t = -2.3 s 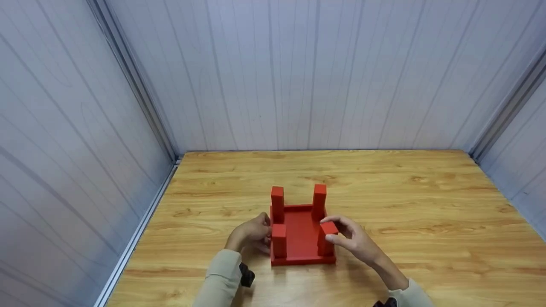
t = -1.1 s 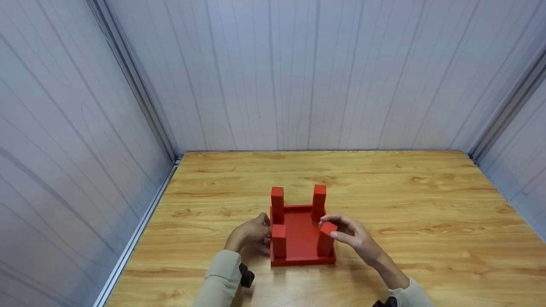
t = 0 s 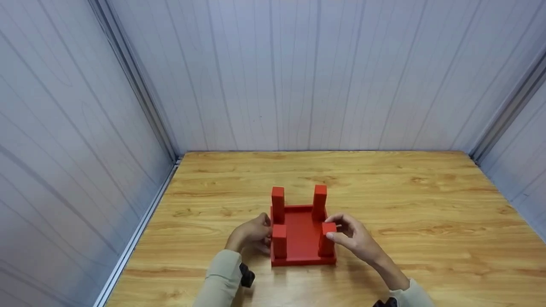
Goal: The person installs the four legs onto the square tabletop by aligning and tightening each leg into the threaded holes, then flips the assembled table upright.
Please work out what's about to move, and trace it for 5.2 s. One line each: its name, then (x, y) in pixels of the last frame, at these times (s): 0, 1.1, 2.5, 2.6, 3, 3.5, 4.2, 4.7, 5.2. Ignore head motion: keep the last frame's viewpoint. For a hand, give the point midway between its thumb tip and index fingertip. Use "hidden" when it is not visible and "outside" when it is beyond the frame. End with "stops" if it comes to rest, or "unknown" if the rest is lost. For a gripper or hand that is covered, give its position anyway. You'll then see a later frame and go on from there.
red square tabletop with three attached legs: (302, 235) (301, 235) (302, 234) (302, 234) (302, 234) (301, 235) (302, 234) (300, 225) (302, 219)
left hand: (271, 227) (271, 227) (270, 227) (270, 226) (271, 227) (270, 227) (275, 226) (272, 216) (273, 210)
right hand: (324, 227) (323, 228) (323, 228) (324, 226) (333, 215) (334, 212) (338, 210) stops

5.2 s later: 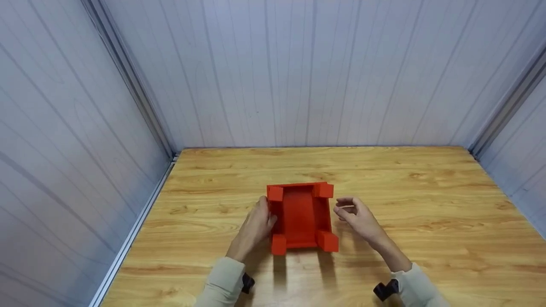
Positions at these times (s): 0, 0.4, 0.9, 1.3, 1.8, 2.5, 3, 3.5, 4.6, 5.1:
red square tabletop with three attached legs: (299, 216) (300, 214) (302, 214) (303, 209) (306, 198) (303, 198) (305, 200) (308, 201) (309, 208) (308, 211)
left hand: (269, 207) (269, 205) (270, 204) (269, 199) (269, 191) (264, 198) (265, 200) (255, 196) (259, 201) (258, 200)
right hand: (333, 203) (328, 204) (324, 207) (328, 201) (332, 198) (332, 202) (332, 206) (335, 207) (336, 217) (335, 218)

